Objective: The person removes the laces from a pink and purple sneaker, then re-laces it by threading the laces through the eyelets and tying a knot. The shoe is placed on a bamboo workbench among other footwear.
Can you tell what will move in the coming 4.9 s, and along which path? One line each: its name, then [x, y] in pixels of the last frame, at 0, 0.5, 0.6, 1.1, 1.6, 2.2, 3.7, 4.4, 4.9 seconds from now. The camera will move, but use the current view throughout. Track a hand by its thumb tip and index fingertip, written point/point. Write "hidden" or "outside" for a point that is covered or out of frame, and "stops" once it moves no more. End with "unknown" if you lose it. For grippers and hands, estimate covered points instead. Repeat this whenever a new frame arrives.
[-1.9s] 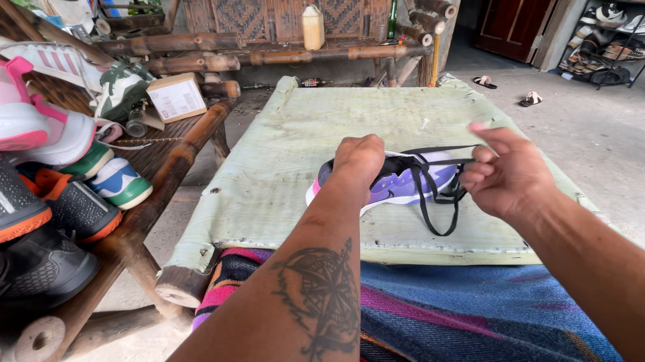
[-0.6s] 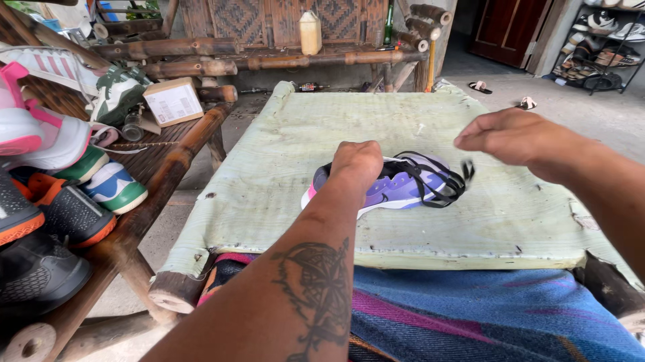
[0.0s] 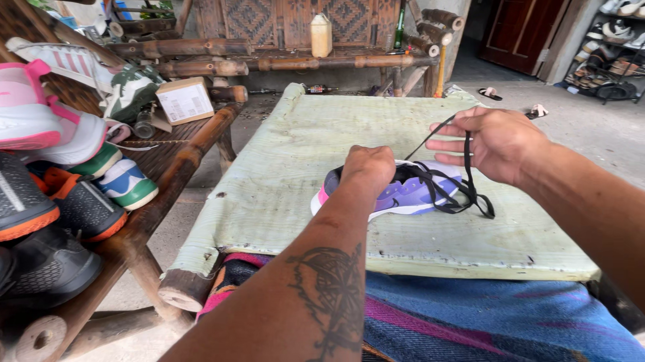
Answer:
black shoelace: [459, 176] [473, 178] [489, 185] [483, 204] [468, 199] [467, 188] [487, 184] [449, 198] [485, 180]
left hand: [383, 150]/[374, 156] [385, 150]/[372, 157] [384, 151]/[374, 159] [383, 154]/[383, 162] [384, 149]/[387, 157] [387, 151]/[372, 158] [385, 149]/[380, 157] stops
right hand: [459, 121]/[451, 123] [530, 114]/[526, 105] [561, 92]/[558, 83] [496, 140]/[485, 143] [438, 163]/[436, 161] [452, 49]/[450, 45] [532, 166]/[533, 185] [432, 185]/[435, 180] [520, 156]/[517, 154]

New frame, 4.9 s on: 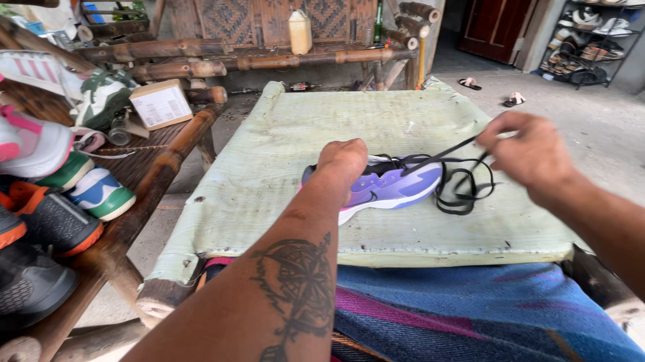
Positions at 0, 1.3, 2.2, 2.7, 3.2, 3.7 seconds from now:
black shoelace: [456, 171] [454, 189] [421, 194] [408, 196] [406, 197] [450, 181]
right hand: [485, 146]/[483, 144] [453, 149]/[454, 141] [413, 167]/[417, 169] [399, 165]/[407, 172] [409, 162]/[413, 171] [497, 173]/[503, 178]

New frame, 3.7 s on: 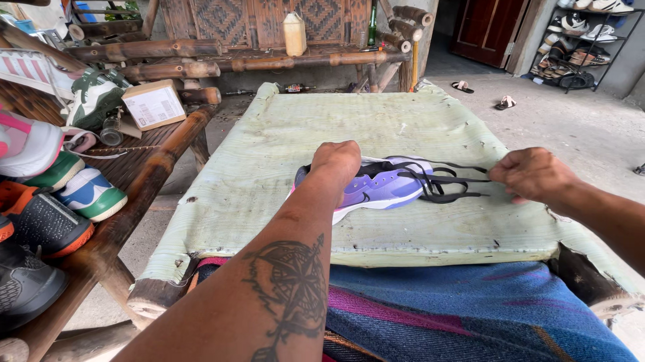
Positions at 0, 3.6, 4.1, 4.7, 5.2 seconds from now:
black shoelace: [443, 181] [429, 183] [454, 169] [452, 170] [449, 172]
right hand: [490, 173]/[496, 178] [409, 179]/[415, 174] [451, 126]/[447, 127] [473, 109]/[463, 108] [421, 205]/[423, 205]

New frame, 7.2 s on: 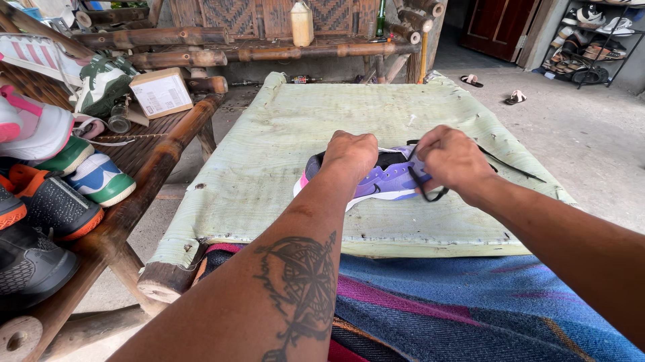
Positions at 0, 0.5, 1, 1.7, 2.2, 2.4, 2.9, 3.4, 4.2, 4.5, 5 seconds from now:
black shoelace: [433, 176] [438, 168] [460, 156] [429, 167] [438, 154] [443, 153] [445, 149] [442, 149] [441, 161] [429, 168] [419, 171]
left hand: [365, 141]/[349, 146] [366, 145]/[351, 147] [371, 156]/[351, 141] [380, 165]/[350, 144] [377, 163]/[351, 144] [380, 164]/[353, 143] [381, 168]/[360, 144] [385, 171]/[363, 146] [380, 170]/[361, 145] [383, 168]/[356, 147] [406, 163]/[349, 137]
right hand: [428, 155]/[422, 156] [439, 148]/[455, 132] [393, 157]/[409, 160] [440, 147]/[437, 151] [491, 115]/[478, 116] [415, 159]/[421, 166] [414, 165]/[420, 172] [427, 158]/[425, 165] [414, 180]/[415, 192] [432, 130]/[425, 141] [396, 128]/[399, 143]

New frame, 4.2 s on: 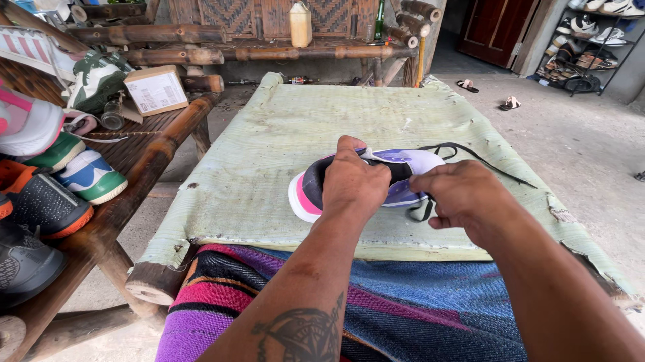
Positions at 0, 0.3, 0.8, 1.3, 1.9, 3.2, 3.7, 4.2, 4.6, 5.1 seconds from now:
black shoelace: [438, 166] [426, 172] [416, 175] [415, 155] [397, 160] [397, 161] [402, 157] [395, 160] [399, 162] [404, 161]
left hand: [377, 173]/[359, 148] [380, 171]/[354, 149] [403, 167]/[346, 139] [386, 149]/[367, 146] [359, 138]/[371, 161] [393, 161]/[391, 161] [390, 180]/[395, 168] [402, 176]/[397, 174] [394, 159]/[386, 166] [405, 181]/[397, 174]
right hand: [411, 184]/[411, 196] [430, 134]/[423, 145] [394, 131]/[397, 147] [402, 117]/[396, 126] [386, 169]/[391, 174] [398, 175]/[395, 169] [409, 159]/[406, 162] [388, 137]/[385, 138] [397, 180]/[400, 181] [390, 136]/[390, 132]

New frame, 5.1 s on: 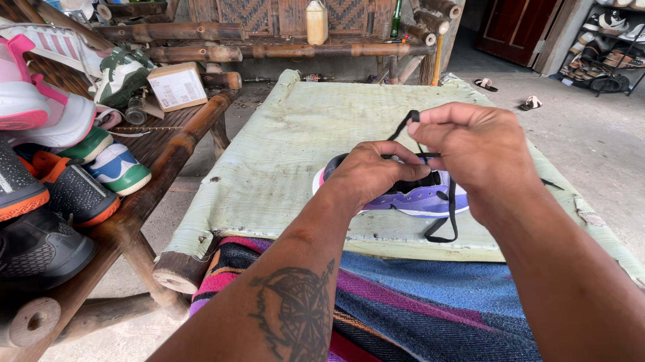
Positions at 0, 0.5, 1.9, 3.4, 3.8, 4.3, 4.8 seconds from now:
pink and purple sneaker: [391, 187] [391, 187] [408, 186] [396, 130] stops
black shoelace: [428, 157] [428, 162] [484, 189] [488, 188] [491, 165] [494, 172] [496, 191]
left hand: [428, 177]/[420, 170] [420, 159]/[410, 167] [390, 150]/[399, 138] [461, 134]/[459, 145] [455, 61]/[458, 59] outside outside/[386, 2]
right hand: [415, 131]/[415, 127] [421, 180]/[420, 181] [515, 178]/[509, 173] [490, 145]/[488, 152] [501, 160]/[493, 159] [523, 195]/[512, 209] [561, 169]/[561, 170]

